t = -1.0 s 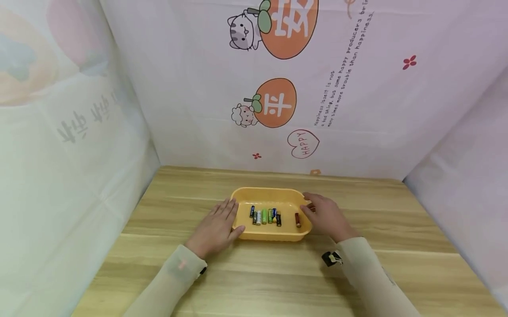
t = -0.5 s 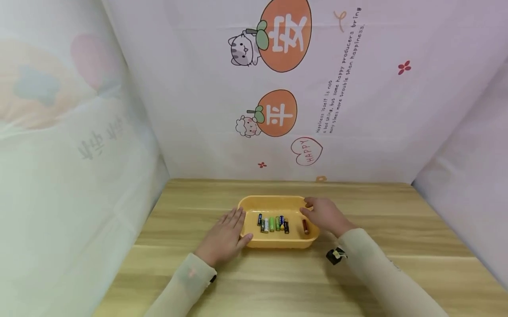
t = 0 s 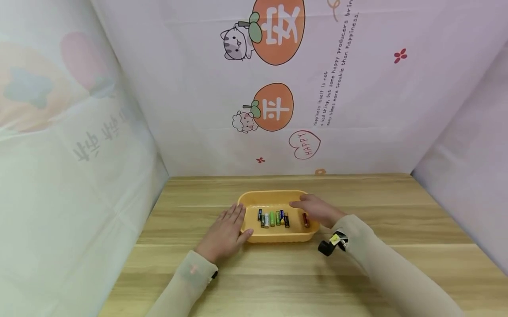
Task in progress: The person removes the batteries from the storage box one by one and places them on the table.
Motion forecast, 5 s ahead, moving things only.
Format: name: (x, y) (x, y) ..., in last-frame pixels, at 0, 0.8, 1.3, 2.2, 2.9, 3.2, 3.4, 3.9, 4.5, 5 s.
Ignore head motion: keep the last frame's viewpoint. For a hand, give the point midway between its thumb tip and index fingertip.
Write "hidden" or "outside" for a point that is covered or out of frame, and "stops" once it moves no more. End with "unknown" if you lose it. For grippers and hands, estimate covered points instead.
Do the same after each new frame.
red-brown battery: (306, 219) (293, 218) (290, 218) (286, 214) (286, 213) (286, 212) (288, 211) (294, 208) (302, 206) (310, 202)
right hand: (300, 200) (298, 214) (298, 219) (291, 216) (289, 212) (289, 211) (291, 210) (297, 206) (304, 203) (312, 197)

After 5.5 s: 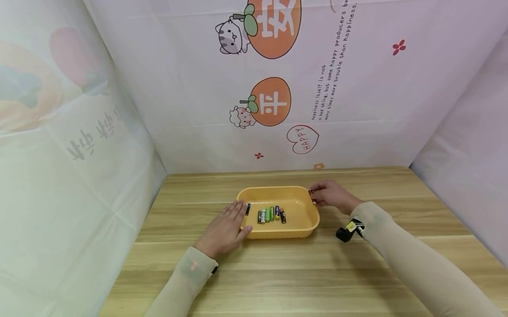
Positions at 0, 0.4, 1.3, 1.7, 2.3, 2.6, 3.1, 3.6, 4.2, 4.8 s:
red-brown battery: (313, 197) (318, 198) (330, 201) (334, 202) (339, 204) stops
right hand: (314, 193) (319, 194) (332, 196) (336, 197) (341, 202) stops

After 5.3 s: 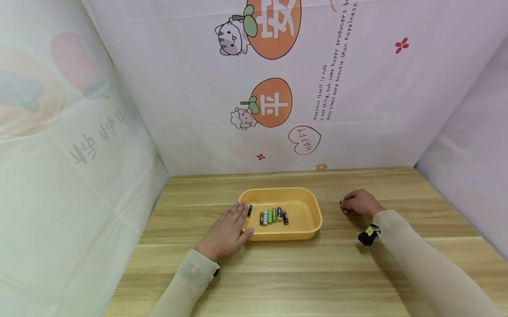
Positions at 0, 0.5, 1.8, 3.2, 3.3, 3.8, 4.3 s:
right hand: (348, 203) (348, 196) (332, 186) (310, 188) (309, 189) (299, 192) (291, 197)

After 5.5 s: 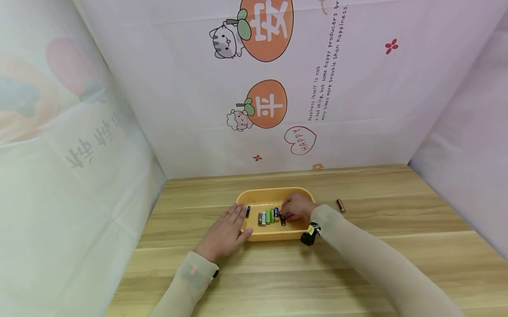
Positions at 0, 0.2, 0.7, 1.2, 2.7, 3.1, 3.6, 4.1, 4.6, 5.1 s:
black and gold battery: (283, 219) (283, 220) (283, 220) (284, 219) (285, 214) (283, 213) (284, 211) (286, 211) (289, 209) (293, 206)
right hand: (285, 211) (286, 214) (285, 217) (286, 217) (285, 209) (285, 208) (285, 207) (287, 207) (290, 204) (294, 202)

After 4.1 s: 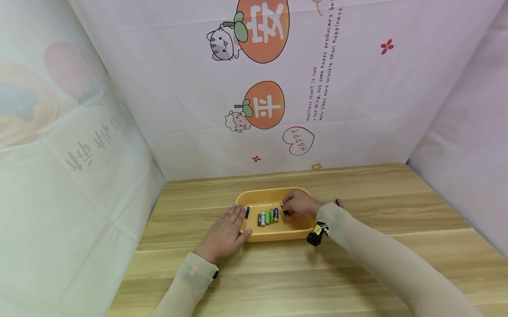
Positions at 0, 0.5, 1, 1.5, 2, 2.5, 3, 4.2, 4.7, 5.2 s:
black and gold battery: (285, 210) (287, 209) (291, 206) (298, 203) (303, 199) (309, 199) (315, 200) (332, 199) (337, 198) (342, 198)
right hand: (286, 207) (289, 204) (293, 202) (299, 199) (305, 196) (310, 195) (316, 196) (335, 195) (340, 194) (345, 194)

